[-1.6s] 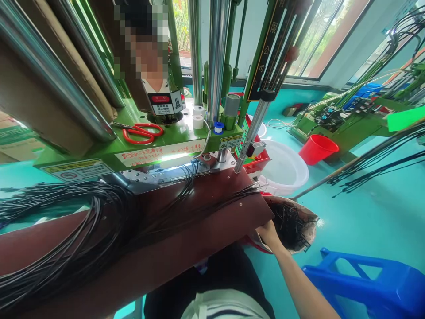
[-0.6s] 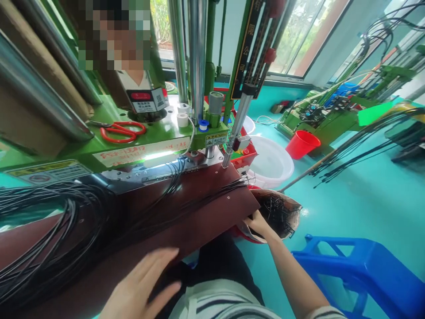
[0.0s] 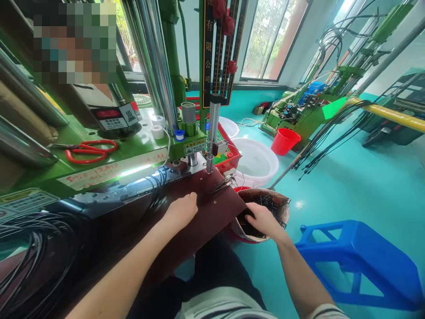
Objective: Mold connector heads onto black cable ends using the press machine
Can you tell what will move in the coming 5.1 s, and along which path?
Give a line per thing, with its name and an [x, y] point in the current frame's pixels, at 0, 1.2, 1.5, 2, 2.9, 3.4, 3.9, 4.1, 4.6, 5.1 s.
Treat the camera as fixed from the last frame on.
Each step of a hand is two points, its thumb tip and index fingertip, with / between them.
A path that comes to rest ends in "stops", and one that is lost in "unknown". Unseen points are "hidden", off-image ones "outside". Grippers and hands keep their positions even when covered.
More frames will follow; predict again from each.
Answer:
black cable bunch with silver plugs: [201, 197] [205, 212] [201, 209] [210, 218] [184, 220] [185, 243] [192, 248] stops
metal connector jig bar: hidden hidden hidden hidden [179, 169] [187, 186] [194, 186] stops
left hand: [193, 204]/[193, 204] [209, 211]/[212, 215] [206, 204]/[209, 207] [215, 206]/[215, 214] [183, 195]/[182, 201] [186, 203]/[183, 210] [206, 204]/[198, 209] [206, 204]/[198, 209] [197, 200]/[195, 207] [201, 199]/[195, 207]
right hand: [249, 214]/[242, 204] [206, 175]/[200, 165] [200, 183]/[187, 175] [184, 193]/[174, 203] [185, 178]/[177, 174] [199, 197]/[200, 196] [204, 191]/[201, 200] [203, 193]/[202, 201] [203, 195]/[201, 202] [205, 196]/[198, 191]

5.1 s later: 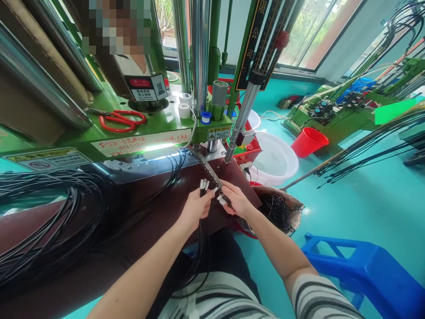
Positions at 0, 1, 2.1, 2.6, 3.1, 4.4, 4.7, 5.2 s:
metal connector jig bar: [211, 175] [210, 176] [207, 179] [206, 180] [207, 179] [200, 185] [198, 186] [203, 186]
left hand: [218, 189]/[210, 195] [212, 187]/[205, 192] [204, 184]/[203, 192] [202, 184]/[200, 194] unknown
right hand: [221, 187]/[214, 180] [220, 188]/[214, 177] [220, 190]/[212, 180] [218, 192]/[211, 181] [219, 190]/[212, 181] [217, 194]/[207, 186] [216, 196]/[206, 187] [221, 201]/[214, 188]

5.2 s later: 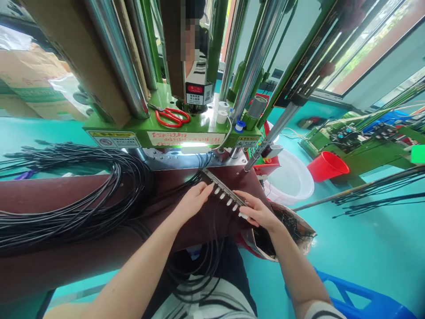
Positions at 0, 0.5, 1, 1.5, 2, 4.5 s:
black cable bunch with silver plugs: [215, 235] [223, 218] [214, 209] [213, 202] stops
metal connector jig bar: [224, 189] [220, 177] [201, 171] [203, 169] stops
left hand: [213, 187]/[206, 197] [201, 196]/[197, 202] [184, 180]/[180, 186] [181, 169]/[179, 165] [182, 173]/[181, 170] [183, 173]/[184, 171]
right hand: [241, 207]/[234, 193] [239, 183]/[233, 182] [220, 170]/[213, 167] [225, 162]/[221, 164] [225, 163]/[221, 165] [201, 134]/[197, 136]

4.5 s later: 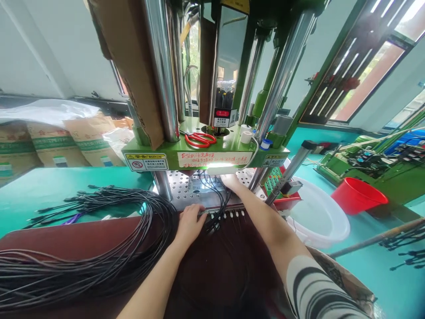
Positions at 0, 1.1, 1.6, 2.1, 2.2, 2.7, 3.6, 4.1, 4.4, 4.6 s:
black cable bunch with molded heads: [219, 202] [223, 199] [221, 195] [233, 200] [233, 204] [227, 244] [53, 239] [111, 202] [135, 202] hidden
metal connector jig bar: hidden hidden hidden [218, 173] [220, 174] [219, 192] [220, 204] [224, 204] [234, 199] [234, 199]
left hand: [205, 213]/[205, 211] [218, 187]/[220, 186] [219, 182]/[220, 177] [230, 186]/[236, 187] [233, 191]/[238, 192] [236, 234]/[237, 239] [65, 212]/[74, 237] [117, 191]/[116, 194] unknown
right hand: [220, 173]/[216, 175] [238, 182]/[236, 177] unknown

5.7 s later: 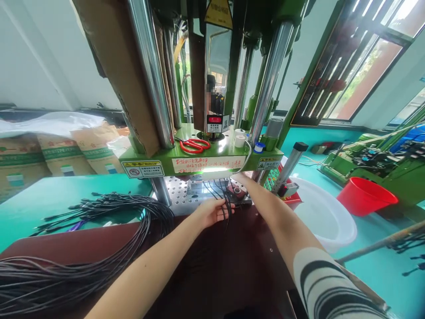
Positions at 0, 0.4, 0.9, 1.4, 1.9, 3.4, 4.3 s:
black cable bunch with silver plugs: [226, 208] [217, 205] [217, 209] stops
left hand: [226, 201]/[227, 202] [216, 192]/[216, 192] [209, 191]/[206, 188] [200, 187]/[199, 184] [207, 183]/[203, 184] [209, 182]/[210, 184] [211, 181]/[210, 179]

